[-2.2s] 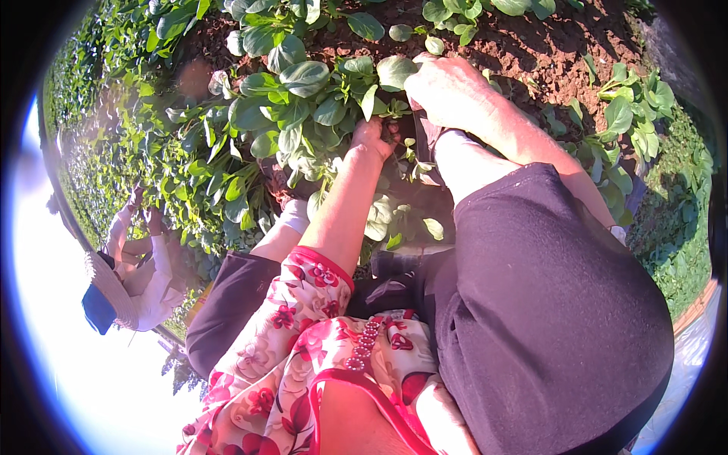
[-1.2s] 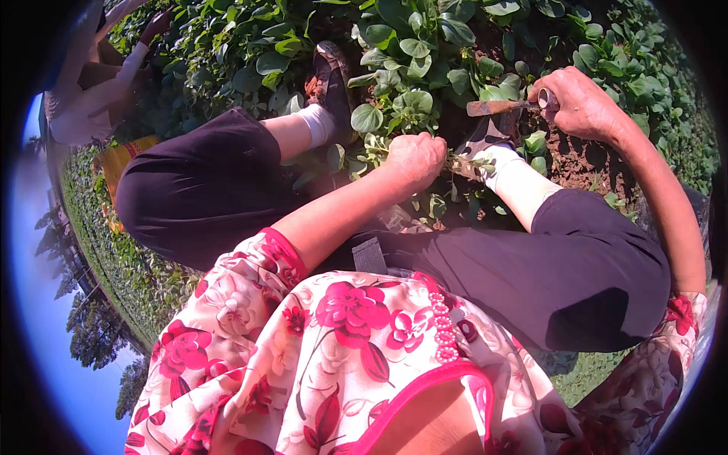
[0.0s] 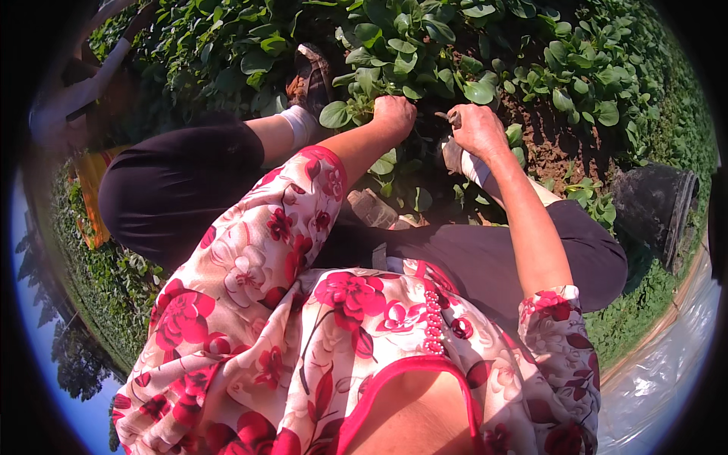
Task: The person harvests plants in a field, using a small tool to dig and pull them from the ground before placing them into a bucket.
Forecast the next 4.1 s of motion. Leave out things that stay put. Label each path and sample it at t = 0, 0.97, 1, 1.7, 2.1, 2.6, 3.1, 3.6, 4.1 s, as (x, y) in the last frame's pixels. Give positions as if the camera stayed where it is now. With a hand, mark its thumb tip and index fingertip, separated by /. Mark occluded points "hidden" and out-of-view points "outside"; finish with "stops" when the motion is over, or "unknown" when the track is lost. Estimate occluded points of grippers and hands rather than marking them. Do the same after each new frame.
small metal hand hoe: (450, 117) (421, 137) (423, 135) (423, 125) (400, 112) (413, 111) (403, 105) (417, 104) (422, 105)
bunch of leafy green plants: (366, 110) (339, 111) (339, 110) (353, 119) (353, 117) (356, 97) (355, 102) (354, 98) (336, 63)
left hand: (403, 121)/(401, 121) (388, 109)/(384, 110) (387, 108)/(383, 109) (365, 91)/(363, 86) (374, 96)/(366, 77) (357, 83)/(360, 82) (357, 86)/(354, 83) (360, 82)/(361, 78) (336, 47)/(335, 49)
right hand: (460, 128)/(451, 116) (413, 137)/(417, 128) (412, 134)/(416, 126) (423, 126)/(419, 116) (406, 114)/(405, 112) (421, 117)/(415, 110) (412, 114)/(408, 109) (423, 112)/(419, 109) (424, 113)/(420, 106)

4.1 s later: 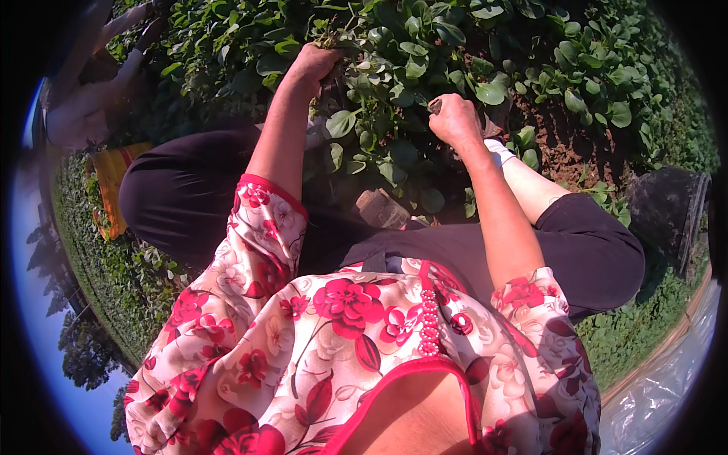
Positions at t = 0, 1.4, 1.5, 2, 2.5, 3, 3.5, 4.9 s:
small metal hand hoe: (435, 107) (424, 103) (438, 100) (448, 113) (445, 131) (448, 148) (474, 127) (468, 88)
bunch of leafy green plants: (350, 66) (365, 87) (366, 85) (340, 54) (417, 105) (392, 142) (399, 103) (432, 145)
left hand: (350, 51)/(349, 52) (372, 93)/(375, 87) (372, 88)/(377, 81) (344, 40)/(352, 37) (438, 117)/(437, 110) (416, 150)/(408, 148) (414, 105)/(416, 103) (425, 139)/(418, 137)
right hand: (436, 115)/(433, 108) (432, 114)/(426, 109) (443, 111)/(437, 107) (453, 127)/(453, 118) (459, 144)/(455, 137) (458, 157)/(458, 149) (481, 139)/(477, 131) (478, 100)/(473, 95)

